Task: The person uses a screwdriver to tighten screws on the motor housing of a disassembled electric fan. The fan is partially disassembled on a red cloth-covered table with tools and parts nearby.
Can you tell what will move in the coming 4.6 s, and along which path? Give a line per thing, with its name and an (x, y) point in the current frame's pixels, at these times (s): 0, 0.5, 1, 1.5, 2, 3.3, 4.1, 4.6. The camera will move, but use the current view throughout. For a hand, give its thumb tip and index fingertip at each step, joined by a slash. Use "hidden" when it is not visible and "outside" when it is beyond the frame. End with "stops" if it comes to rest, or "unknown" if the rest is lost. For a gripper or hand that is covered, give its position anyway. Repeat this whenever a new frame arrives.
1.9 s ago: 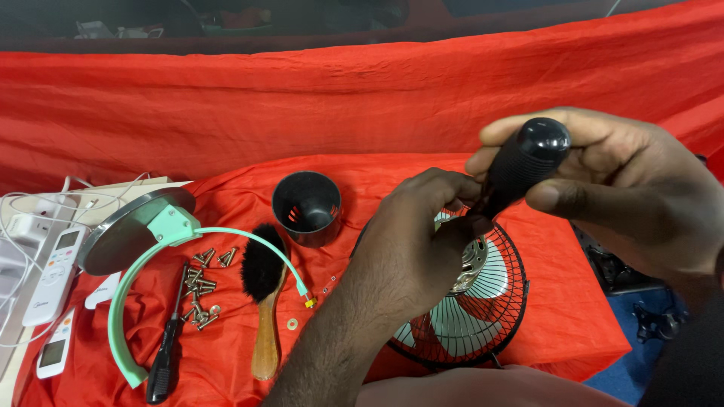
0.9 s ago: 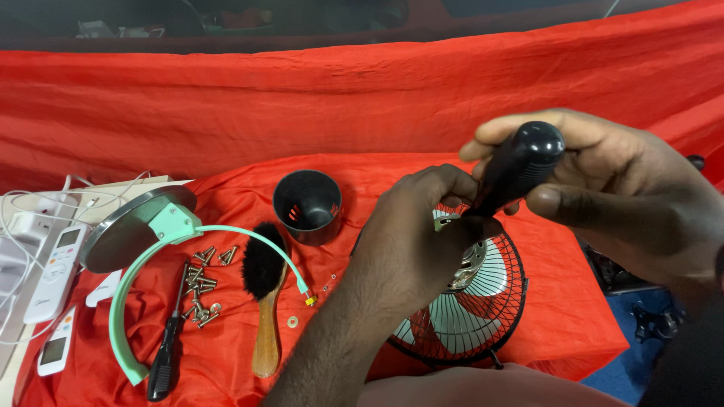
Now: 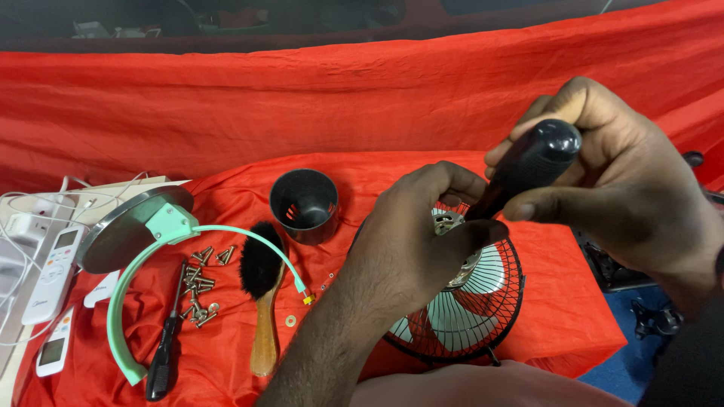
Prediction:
large screwdriver with black ribbed handle: (517, 176) (510, 178) (502, 183) (506, 175) (515, 177) (517, 167) (514, 155) (519, 158)
left hand: (499, 231)/(482, 194) (485, 223)/(487, 192) (491, 233)/(476, 202) (497, 226)/(488, 194) (495, 231)/(478, 200) (501, 223)/(483, 198) (496, 208)/(480, 182) (505, 217)/(477, 192)
right hand: (521, 202)/(528, 153) (533, 192)/(514, 144) (527, 200)/(496, 140) (540, 189)/(497, 138) (512, 205)/(520, 148) (506, 197)/(529, 143) (520, 177)/(499, 126) (512, 186)/(538, 141)

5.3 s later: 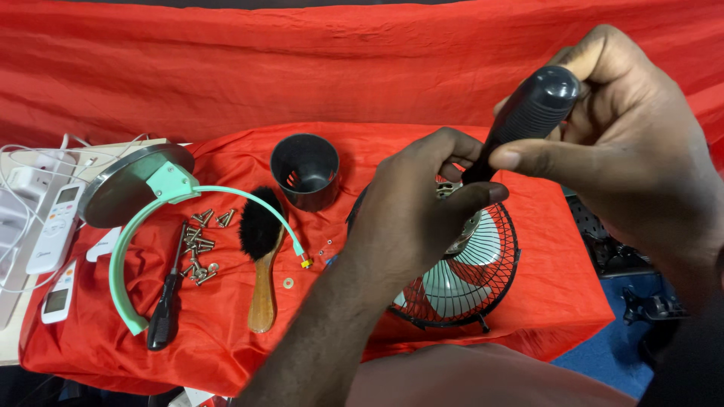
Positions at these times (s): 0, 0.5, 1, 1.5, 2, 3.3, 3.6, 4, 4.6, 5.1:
large screwdriver with black ribbed handle: (517, 124) (509, 129) (502, 128) (495, 132) (507, 137) (503, 137) (496, 127) (495, 126) (491, 122) (507, 116)
left hand: (500, 196)/(480, 168) (487, 189)/(483, 165) (479, 190)/(480, 166) (486, 199)/(469, 172) (475, 192)/(471, 165) (475, 195)/(479, 171) (463, 185)/(482, 170) (470, 195)/(471, 168) (476, 192)/(469, 167) (472, 185)/(476, 157)
right hand: (514, 152)/(545, 106) (524, 154)/(508, 105) (519, 147)/(487, 92) (491, 161)/(493, 109) (505, 161)/(513, 115) (498, 165)/(533, 100) (518, 134)/(497, 77) (487, 146)/(508, 88) (463, 144)/(508, 117) (488, 135)/(514, 85)

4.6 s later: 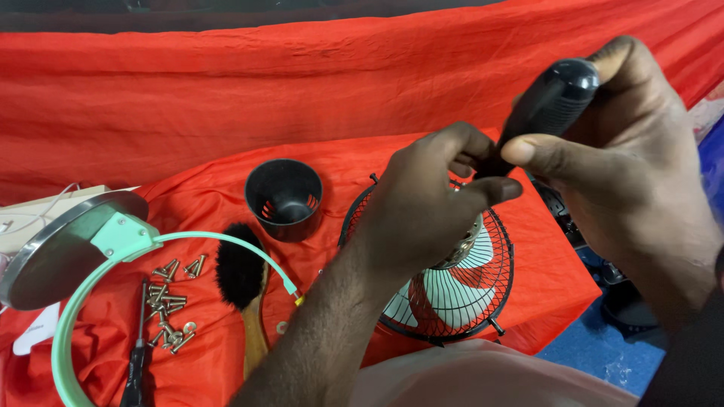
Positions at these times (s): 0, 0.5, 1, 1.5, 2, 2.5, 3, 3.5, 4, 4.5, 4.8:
large screwdriver with black ribbed handle: (534, 119) (555, 112) (560, 135) (547, 116) (529, 110) (521, 108) (521, 114) (524, 121) (522, 119) (534, 125) (535, 121)
left hand: (516, 191)/(496, 166) (517, 185)/(505, 156) (513, 192)/(519, 177) (518, 186)/(499, 166) (498, 172)/(496, 154) (489, 170)/(494, 159) (505, 182)/(492, 161) (487, 181)/(496, 169) (509, 189)/(498, 166) (483, 186)/(503, 175) (497, 185)/(486, 165)
right hand: (518, 143)/(570, 112) (547, 132)/(577, 79) (593, 147)/(542, 71) (514, 147)/(539, 106) (543, 126)/(554, 67) (555, 112)/(524, 50) (550, 135)/(536, 76) (545, 133)/(555, 72) (556, 131)/(525, 65) (540, 157)/(564, 99) (528, 152)/(553, 104)

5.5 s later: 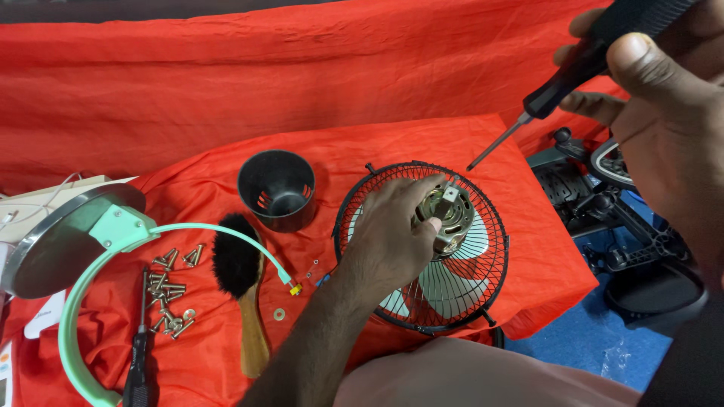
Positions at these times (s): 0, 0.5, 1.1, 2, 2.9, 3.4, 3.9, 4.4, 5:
large screwdriver with black ribbed handle: (579, 68) (558, 74) (567, 77) (561, 75) (581, 66) (567, 63) (564, 61) (548, 61) (551, 59)
left hand: (433, 226)/(435, 180) (457, 173)/(459, 158) (452, 181)/(461, 179) (458, 184)/(461, 179) (552, 129)/(540, 106) (543, 134)/(531, 106) (538, 131)/(517, 102) (517, 121)/(512, 108) (521, 123)/(520, 107)
right hand: (624, 55)/(616, 24) (588, 57)/(588, 34) (604, 63)/(605, 26) (592, 50)/(582, 5) (578, 62)/(593, 17) (563, 82)/(614, 26) (559, 69)/(592, 24) (553, 66)/(569, 23) (560, 71)/(573, 19)

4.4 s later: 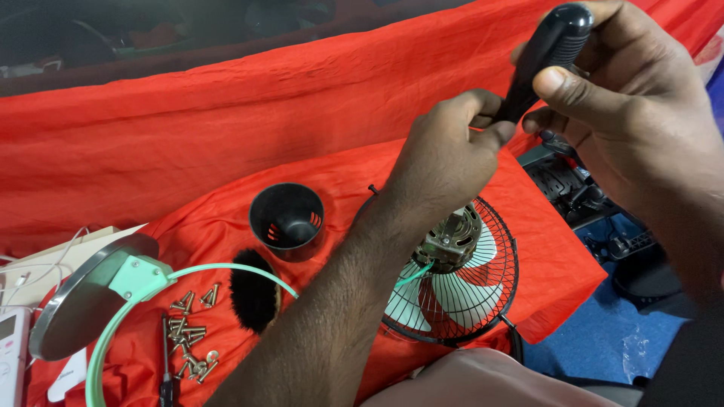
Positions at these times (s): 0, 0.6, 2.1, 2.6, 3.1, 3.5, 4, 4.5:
left hand: (512, 125)/(505, 112) (516, 126)/(513, 111) (529, 127)/(509, 106) (529, 135)/(520, 118) (525, 136)/(515, 126) (519, 129)/(506, 121) (517, 139)/(503, 125) (518, 137)/(508, 126)
right hand: (541, 74)/(550, 34) (547, 76)/(552, 28) (558, 80)/(550, 29) (548, 89)/(536, 40) (558, 80)/(554, 35) (525, 86)/(535, 24) (541, 88)/(531, 48) (551, 92)/(544, 37)

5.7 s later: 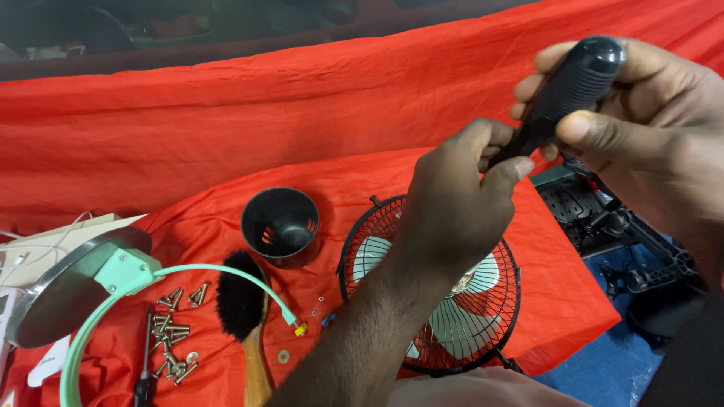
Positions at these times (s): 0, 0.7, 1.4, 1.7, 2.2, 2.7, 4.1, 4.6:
large screwdriver with black ribbed handle: (547, 105) (548, 109) (542, 118) (544, 121) (554, 112) (563, 116) (561, 116) (548, 110)
left hand: (526, 157)/(524, 151) (535, 167)/(520, 152) (513, 172)/(511, 164) (534, 170)/(514, 160) (533, 166)/(514, 149) (539, 170)/(534, 156) (542, 163)/(521, 149) (533, 159)/(517, 152)
right hand: (570, 122)/(557, 63) (550, 123)/(560, 65) (586, 107)/(561, 54) (571, 115)/(564, 64) (569, 121)/(578, 59) (580, 118)/(579, 70) (567, 129)/(573, 78) (575, 118)/(568, 70)

